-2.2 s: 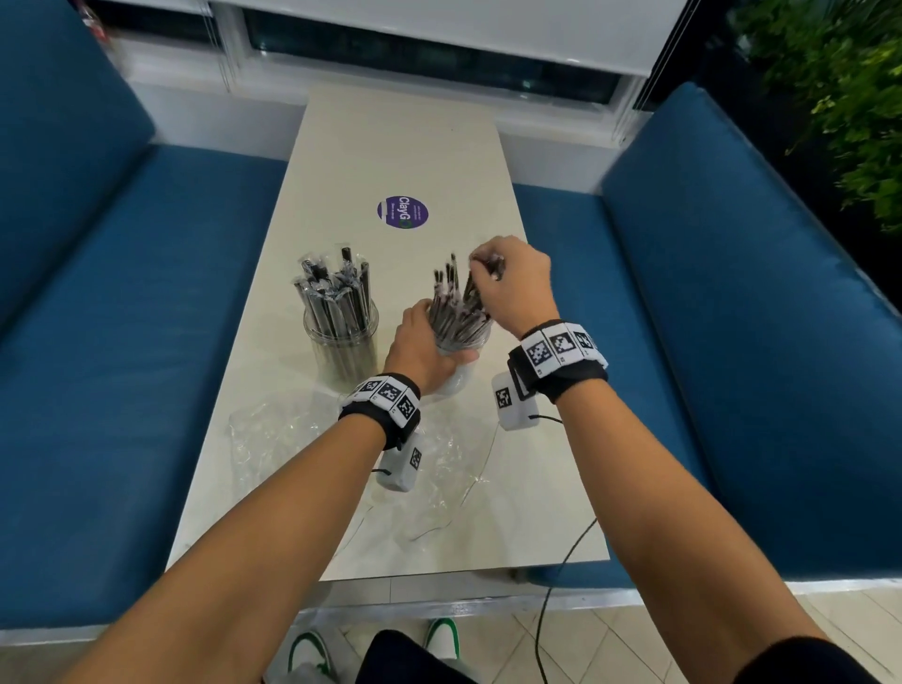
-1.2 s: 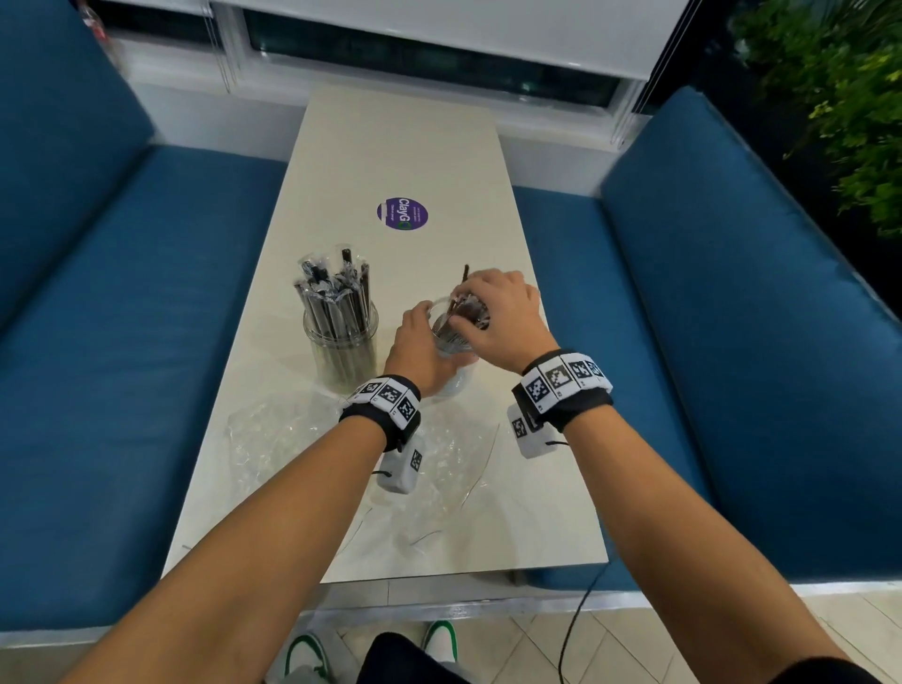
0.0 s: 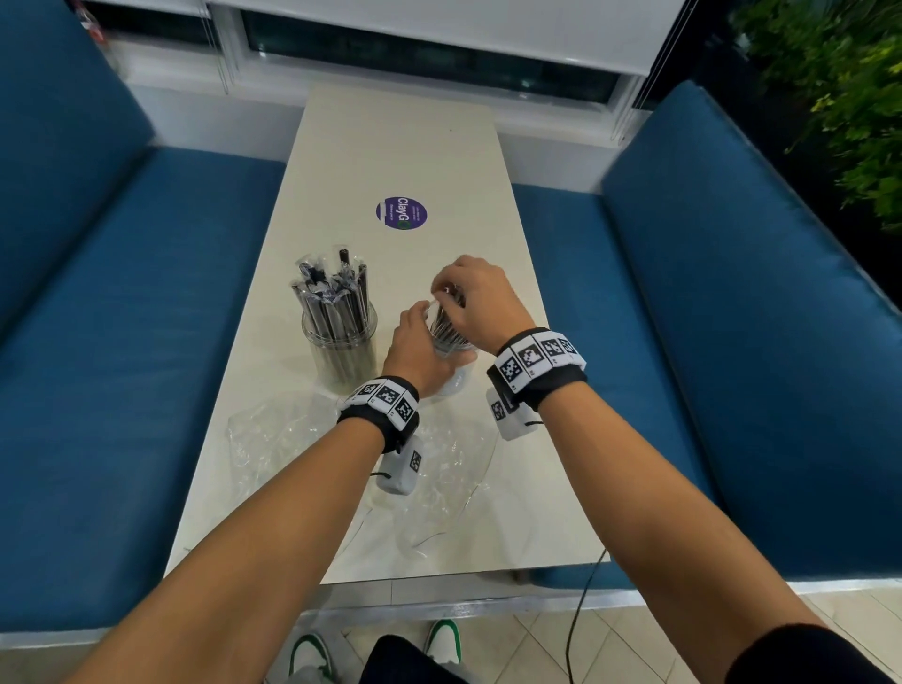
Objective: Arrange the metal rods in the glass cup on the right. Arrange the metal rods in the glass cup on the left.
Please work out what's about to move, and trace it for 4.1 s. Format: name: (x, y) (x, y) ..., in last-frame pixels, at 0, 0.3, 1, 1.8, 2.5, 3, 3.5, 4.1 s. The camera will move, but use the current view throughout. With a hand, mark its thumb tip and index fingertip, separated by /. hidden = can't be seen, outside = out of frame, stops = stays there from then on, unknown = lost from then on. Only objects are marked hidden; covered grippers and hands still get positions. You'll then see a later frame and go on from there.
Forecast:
left hand: (473, 353)/(422, 309) (473, 354)/(421, 306) (473, 354)/(423, 306) (473, 353)/(423, 306) (469, 350)/(417, 302) (481, 353)/(417, 298) (387, 323)/(379, 351) (372, 340)/(301, 291)
right hand: (435, 294)/(432, 288) (484, 268)/(471, 274) (485, 265)/(477, 283) (477, 248)/(470, 245) (456, 289)/(460, 265) (489, 279)/(483, 280) (438, 253)/(421, 255) (332, 307)/(327, 283)

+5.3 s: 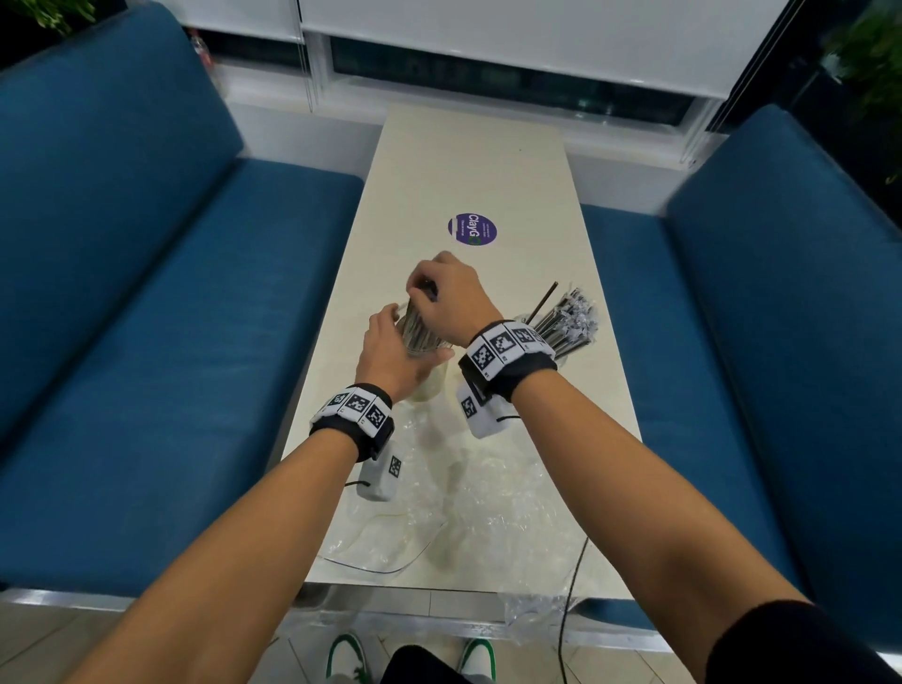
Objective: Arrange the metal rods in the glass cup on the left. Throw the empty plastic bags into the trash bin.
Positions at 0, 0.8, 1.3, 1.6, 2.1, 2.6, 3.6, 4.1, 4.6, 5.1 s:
clear plastic bags: (465, 515) (465, 515) (465, 515) (465, 515) (465, 515) (465, 515) (465, 515) (464, 506) (438, 497) (374, 487)
left hand: (450, 350)/(396, 310) (437, 356)/(399, 313) (435, 356)/(399, 314) (450, 350)/(396, 310) (451, 351)/(397, 312) (444, 353)/(393, 310) (486, 442)/(484, 427) (485, 456)/(488, 441) (401, 466)/(404, 444) (397, 464)/(398, 437)
right hand: (414, 291)/(410, 290) (405, 298)/(403, 296) (420, 325)/(417, 281) (435, 277)/(417, 260) (457, 268)/(438, 256) (428, 300)/(439, 263) (513, 527)/(517, 469) (528, 485)/(510, 461) (487, 470)/(477, 458) (411, 455)/(410, 439)

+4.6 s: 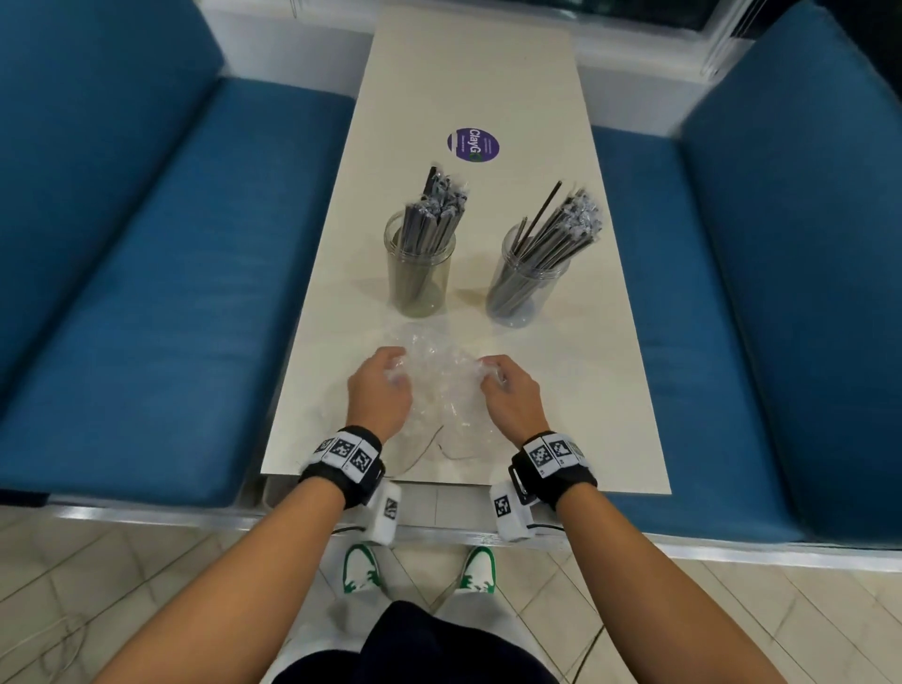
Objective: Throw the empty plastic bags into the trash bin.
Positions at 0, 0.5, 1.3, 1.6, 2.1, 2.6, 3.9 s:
clear plastic bags: (440, 388) (369, 371) (340, 372) (357, 377) (193, 434) hidden hidden
left hand: (404, 372)/(406, 352) (400, 366)/(401, 343) (360, 366)/(365, 342) (344, 354)/(372, 348) (212, 418)/(192, 408) unknown
right hand: (487, 375)/(478, 365) (413, 354)/(411, 341) (371, 372)/(383, 342) (370, 377)/(376, 358) (352, 476)/(346, 457) unknown

